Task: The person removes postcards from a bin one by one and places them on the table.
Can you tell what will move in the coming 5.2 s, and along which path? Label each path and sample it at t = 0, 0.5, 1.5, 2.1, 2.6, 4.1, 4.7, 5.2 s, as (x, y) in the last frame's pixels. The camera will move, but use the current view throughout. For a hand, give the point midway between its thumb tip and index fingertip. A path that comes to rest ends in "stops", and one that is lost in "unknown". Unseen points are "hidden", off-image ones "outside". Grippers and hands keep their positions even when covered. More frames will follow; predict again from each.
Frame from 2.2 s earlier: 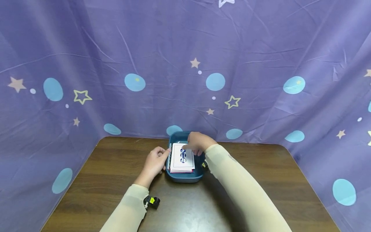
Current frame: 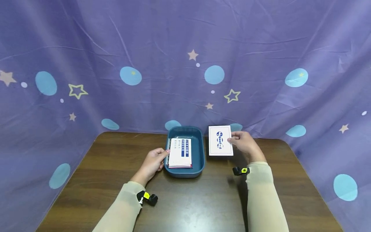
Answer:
white postcard with blue emblem and border: (220, 140) (213, 151) (214, 153) (214, 153) (214, 153) (214, 153) hidden hidden
white postcard with blue text bars: (180, 152) (180, 152) (180, 152) (180, 152) (180, 152) (222, 143) (215, 153) (216, 154)
right hand: (224, 138) (217, 151) (200, 138) (177, 143) (178, 147) (224, 139) (219, 150) (220, 151)

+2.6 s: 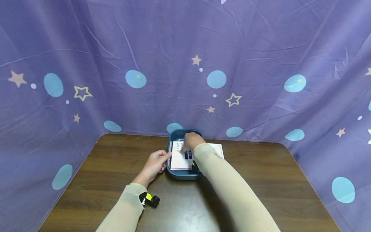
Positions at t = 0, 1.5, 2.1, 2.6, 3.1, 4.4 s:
white postcard with blue text bars: (182, 155) (223, 146) (216, 155) stops
right hand: (179, 149) (225, 141) (220, 152) (221, 153) (221, 150) (179, 144)

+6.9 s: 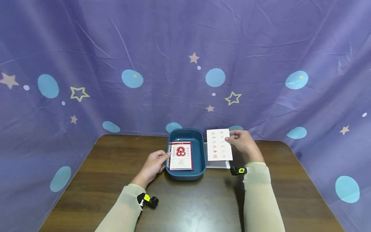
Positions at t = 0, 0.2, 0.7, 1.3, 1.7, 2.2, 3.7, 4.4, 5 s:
white postcard with red calligraphy: (219, 144) (224, 147) (222, 154) stops
right hand: (222, 136) (226, 140) (225, 148) (225, 151) (226, 150) (210, 140) (177, 152) (179, 149) (185, 140)

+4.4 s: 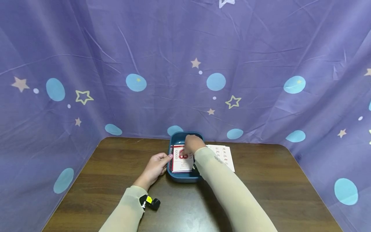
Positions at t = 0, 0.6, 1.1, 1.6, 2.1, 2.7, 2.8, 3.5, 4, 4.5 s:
white and red Good Luck postcard: (183, 158) (186, 154) (191, 147) (214, 143) (226, 153) (224, 158) stops
right hand: (180, 151) (186, 142) (193, 136) (215, 137) (227, 149) (226, 155) (226, 155) (213, 143) (192, 143) (181, 146)

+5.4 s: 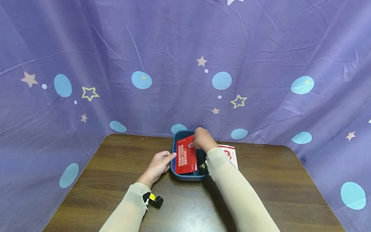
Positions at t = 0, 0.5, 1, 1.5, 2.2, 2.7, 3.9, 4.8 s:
red postcard with boxed white text: (187, 154) (191, 147) (216, 142) (233, 144) (230, 154) (229, 157) stops
right hand: (188, 144) (191, 139) (217, 133) (233, 138) (231, 149) (231, 154) (210, 141) (183, 149)

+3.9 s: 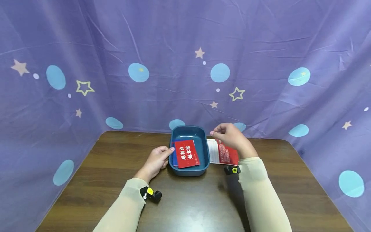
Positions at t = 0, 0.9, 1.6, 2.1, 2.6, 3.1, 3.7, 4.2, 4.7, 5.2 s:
red postcard with large white characters: (187, 154) (187, 155) (190, 151) (212, 140) (231, 143) (230, 151) stops
right hand: (209, 135) (181, 145) (187, 138) (212, 134) (232, 138) (232, 147) (231, 149) (220, 139) (188, 140) (181, 145)

